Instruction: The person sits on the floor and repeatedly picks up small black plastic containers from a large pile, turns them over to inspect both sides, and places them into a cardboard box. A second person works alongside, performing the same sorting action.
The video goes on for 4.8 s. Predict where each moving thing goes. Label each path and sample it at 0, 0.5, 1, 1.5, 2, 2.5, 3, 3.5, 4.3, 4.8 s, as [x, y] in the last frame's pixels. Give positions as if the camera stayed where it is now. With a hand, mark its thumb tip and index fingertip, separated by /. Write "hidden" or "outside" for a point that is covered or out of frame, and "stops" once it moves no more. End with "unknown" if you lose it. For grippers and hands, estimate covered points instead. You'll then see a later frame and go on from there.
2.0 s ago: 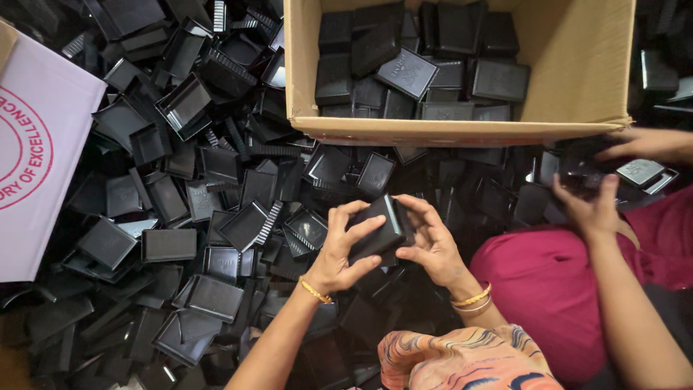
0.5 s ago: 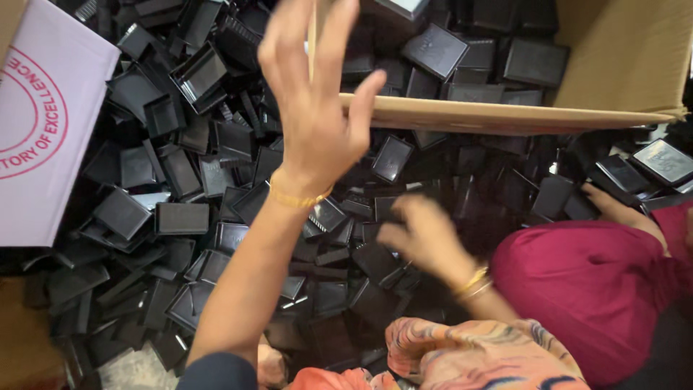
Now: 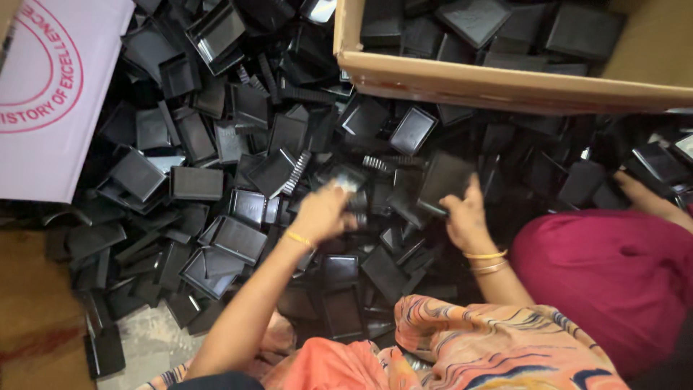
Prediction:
black ribbed plastic case base: [445, 182] [457, 190] [464, 188] [428, 199] [434, 191] [423, 205] [414, 205] [415, 198] hidden hidden
black plastic case lid: hidden hidden [315, 127] [358, 120] [410, 203] [393, 205] [403, 202] [408, 190] hidden hidden
left hand: [350, 216]/[350, 183] [347, 326]/[373, 327] [327, 176]/[344, 162] [340, 156]/[335, 156] [417, 226]/[410, 182] [398, 228]/[401, 174] [419, 221]/[416, 179] [426, 232]/[424, 171] [360, 90]/[351, 81] [306, 183]/[299, 161]
right hand: [439, 200]/[456, 164] [489, 183]/[440, 173] [485, 182]/[450, 174] [439, 193]/[445, 156] [431, 203]/[439, 168] [424, 226]/[432, 182] [420, 217]/[428, 182] [418, 219]/[431, 176] [387, 206]/[413, 181] [412, 221]/[423, 191]

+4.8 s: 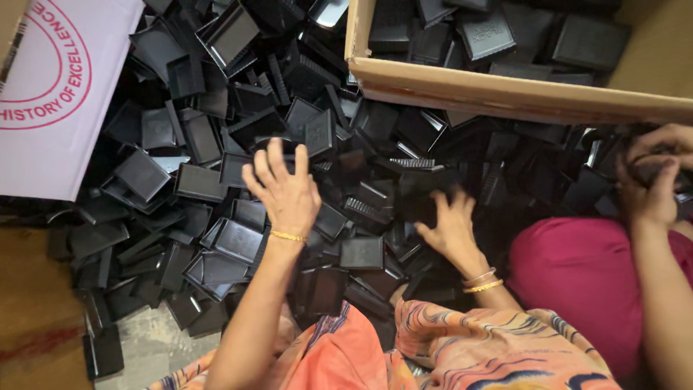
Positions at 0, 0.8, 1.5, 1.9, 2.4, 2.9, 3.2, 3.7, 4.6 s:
black ribbed plastic case base: [422, 193] [429, 196] [407, 213] [403, 210] [420, 201] outside [530, 20] stops
black plastic case lid: hidden [333, 199] [395, 198] [399, 204] [415, 188] outside [530, 18] stops
black ribbed plastic case base: hidden hidden hidden hidden hidden [415, 187] [415, 187] [427, 192] [418, 204]
black plastic case lid: hidden hidden hidden hidden hidden hidden hidden [330, 212] [415, 194]
left hand: [314, 188]/[307, 165] [340, 224]/[336, 207] [391, 228]/[379, 194] [396, 247]/[388, 205] [395, 216]/[393, 185] [305, 162]/[302, 152] [333, 222]/[333, 213] [339, 236]/[331, 198] [386, 220]/[393, 182]
right hand: [418, 228]/[430, 198] [426, 213]/[443, 193] [426, 228]/[431, 172] [426, 234]/[434, 173] [437, 208]/[445, 164] [476, 157]/[490, 136] [424, 236]/[419, 208] [428, 212]/[450, 164] [429, 204]/[434, 171]

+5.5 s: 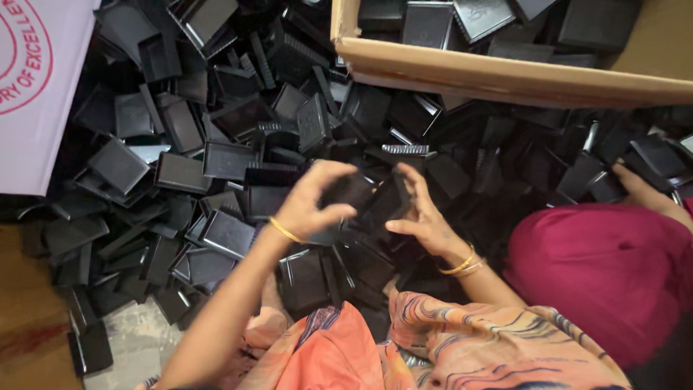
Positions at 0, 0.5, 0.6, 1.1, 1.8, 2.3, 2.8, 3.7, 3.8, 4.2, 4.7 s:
black ribbed plastic case base: [388, 203] [403, 203] [415, 197] hidden hidden hidden hidden hidden hidden hidden hidden
black plastic case lid: [346, 195] [394, 198] [407, 188] hidden hidden hidden hidden hidden hidden hidden hidden
black ribbed plastic case base: hidden hidden hidden [361, 205] [376, 195] [402, 198] [390, 202] hidden hidden hidden hidden
black plastic case lid: hidden hidden hidden hidden [323, 179] [376, 193] [384, 197] hidden hidden hidden hidden
black ribbed plastic case base: hidden hidden hidden hidden hidden hidden hidden [321, 204] [317, 197] [317, 184] [333, 164]
left hand: [354, 221]/[354, 178] [401, 240]/[396, 187] [396, 230]/[391, 185] [322, 170]/[323, 155] [335, 195]/[315, 165] [380, 234]/[375, 194] [382, 241]/[382, 196] [315, 216]/[322, 197] [317, 219]/[329, 198] [328, 197]/[310, 167] [330, 188]/[318, 159]
right hand: [387, 230]/[394, 171] [409, 225]/[427, 160] [425, 206]/[436, 151] [516, 105]/[544, 86] [396, 199]/[396, 200] [406, 230]/[421, 160] [404, 233]/[420, 160] [419, 204]/[412, 186] [412, 233]/[392, 209] [410, 244]/[398, 212] [423, 193]/[416, 175]

